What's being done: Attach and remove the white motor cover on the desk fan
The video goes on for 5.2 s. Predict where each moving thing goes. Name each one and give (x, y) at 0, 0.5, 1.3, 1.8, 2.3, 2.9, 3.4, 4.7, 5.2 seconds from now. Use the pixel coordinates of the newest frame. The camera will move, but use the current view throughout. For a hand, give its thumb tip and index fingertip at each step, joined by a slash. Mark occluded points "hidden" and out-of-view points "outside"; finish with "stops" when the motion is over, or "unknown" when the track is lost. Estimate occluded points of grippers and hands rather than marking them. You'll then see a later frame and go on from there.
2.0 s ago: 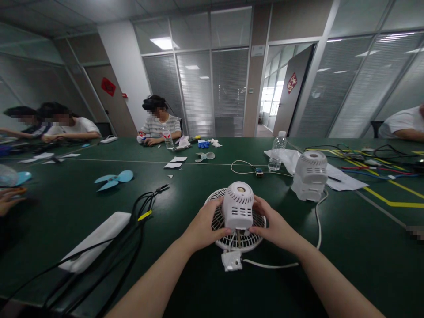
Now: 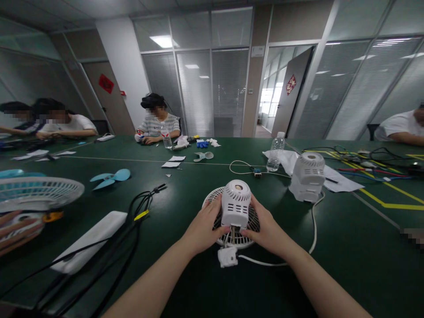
right hand: (243, 232)/(248, 193) (244, 224)/(246, 195) stops

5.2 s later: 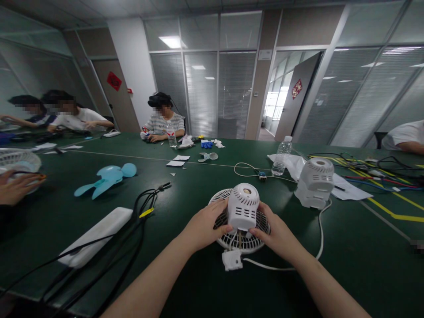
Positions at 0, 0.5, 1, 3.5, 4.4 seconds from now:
white desk fan with grille, motor and cord: (239, 225) (238, 225) (236, 224) (370, 251) (370, 251)
white vented motor cover: (244, 206) (242, 205) (243, 207) (377, 159) (306, 163)
white vented motor cover: (318, 172) (318, 172) (318, 172) (318, 172) (302, 178)
stack of white motor covers: (313, 191) (313, 191) (313, 191) (313, 191) (299, 190)
left hand: (231, 227)/(230, 199) (229, 226)/(230, 199) (221, 208)/(218, 196) (210, 210)/(212, 204) (209, 210)/(212, 203)
right hand: (251, 227)/(254, 199) (250, 226)/(255, 196) (245, 235)/(259, 195) (352, 157)/(401, 130) (296, 163)/(324, 153)

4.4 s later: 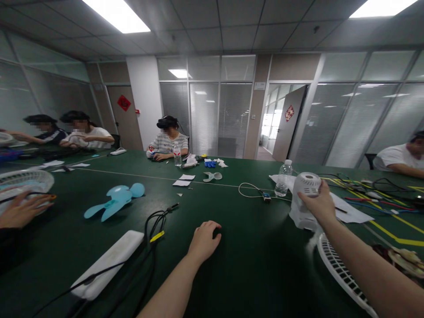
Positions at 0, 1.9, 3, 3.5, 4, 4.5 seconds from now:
white desk fan with grille, motor and cord: (378, 274) (304, 268) (242, 258) (243, 258) (242, 254) (243, 254)
white vented motor cover: (307, 188) (241, 182) stops
white vented motor cover: (305, 202) (242, 195) stops
stack of white motor covers: (304, 214) (240, 206) stops
left hand: (221, 234)/(222, 226) (221, 232)/(222, 227) (220, 224)/(219, 220) stops
right hand: (299, 189)/(323, 180) (324, 292)/(321, 255) (252, 197)/(250, 180) (242, 191)/(242, 173) (246, 186)/(247, 170) (243, 191)/(245, 172)

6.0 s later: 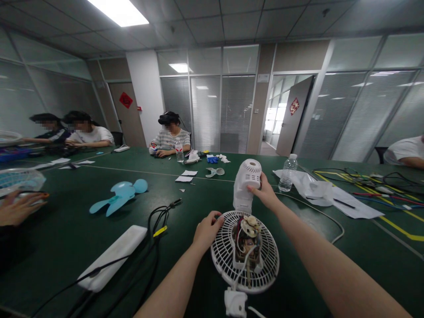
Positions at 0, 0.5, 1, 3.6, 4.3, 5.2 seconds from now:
white desk fan with grille, motor and cord: (245, 250) (245, 250) (244, 253) (255, 255) stops
white vented motor cover: (249, 176) (265, 209) (257, 236) stops
left hand: (222, 217)/(222, 216) (222, 217)/(221, 215) (222, 219)/(221, 216) (255, 268)/(242, 213) (252, 264)/(243, 215) (249, 259)/(245, 221)
right hand: (249, 185)/(255, 170) (265, 226)/(272, 201) (254, 260)/(267, 220) unknown

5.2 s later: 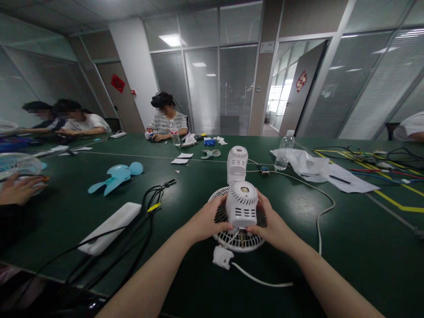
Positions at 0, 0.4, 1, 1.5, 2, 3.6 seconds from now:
left hand: (232, 227)/(231, 194) (233, 227)/(230, 191) (234, 231)/(232, 193) (234, 229)/(232, 193) (233, 232)/(230, 194) (211, 201)/(211, 195)

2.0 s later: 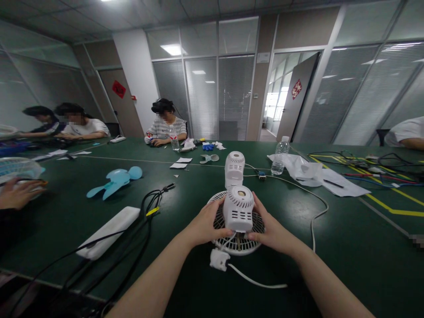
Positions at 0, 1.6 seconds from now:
left hand: (230, 235)/(227, 197) (209, 204)/(209, 199)

